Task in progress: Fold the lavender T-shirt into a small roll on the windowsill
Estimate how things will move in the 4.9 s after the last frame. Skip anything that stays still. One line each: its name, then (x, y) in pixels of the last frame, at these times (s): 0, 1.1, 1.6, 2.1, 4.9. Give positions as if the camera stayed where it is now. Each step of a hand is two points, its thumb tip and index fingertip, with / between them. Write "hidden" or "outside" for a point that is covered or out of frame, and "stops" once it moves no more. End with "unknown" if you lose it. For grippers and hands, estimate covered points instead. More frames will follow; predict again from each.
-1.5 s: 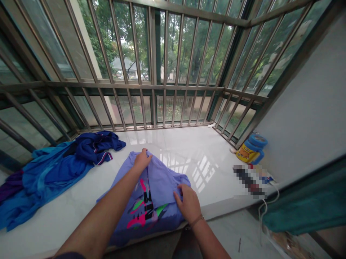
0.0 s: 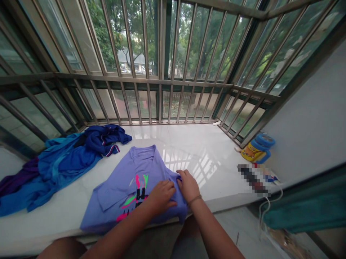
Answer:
lavender T-shirt: (138, 191) (141, 188) (143, 191) (144, 191) (141, 221)
left hand: (176, 202)/(175, 194) (172, 218)/(177, 200) unknown
right hand: (180, 178)/(177, 173) (175, 176)/(176, 165) (192, 188)/(191, 185) (192, 200)/(191, 201) (181, 201)/(172, 203)

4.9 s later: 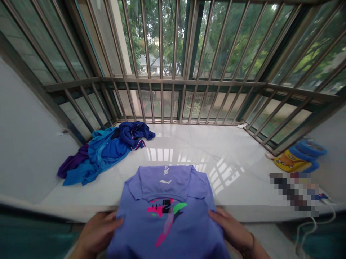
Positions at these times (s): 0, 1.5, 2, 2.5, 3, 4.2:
lavender T-shirt: (167, 212) (169, 172) (176, 176) (174, 174) (178, 171) (179, 187)
left hand: (125, 206)/(133, 199) (139, 180)/(137, 180) (154, 178)/(157, 167) (153, 164)/(154, 163) (152, 181)/(156, 179) unknown
right hand: (208, 200)/(197, 200) (206, 185)/(207, 187) (194, 182)/(194, 173) (196, 166)/(196, 165) (206, 181)/(200, 177) (220, 212)/(217, 205)

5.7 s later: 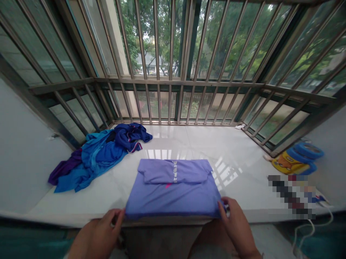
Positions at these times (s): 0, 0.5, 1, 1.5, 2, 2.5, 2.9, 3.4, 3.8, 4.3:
lavender T-shirt: (174, 189) (175, 192) (176, 211) (172, 175) (173, 173) (183, 187) (194, 183) (178, 186) (182, 173) (236, 156)
left hand: (125, 214)/(125, 215) (137, 215)/(136, 219) (125, 229)/(132, 236) (151, 169)/(154, 166) (147, 167)/(147, 166) (143, 197)/(153, 192) (162, 202)/(169, 189) (151, 194)/(155, 191) (150, 191)/(152, 190) (151, 192)/(150, 192)
right hand: (219, 203)/(220, 201) (215, 214)/(214, 217) (237, 226)/(225, 224) (195, 173)/(192, 167) (203, 168)/(202, 167) (227, 194)/(219, 191) (220, 171)/(215, 161) (163, 200)/(159, 192) (182, 168)/(180, 162) (251, 148)/(253, 147)

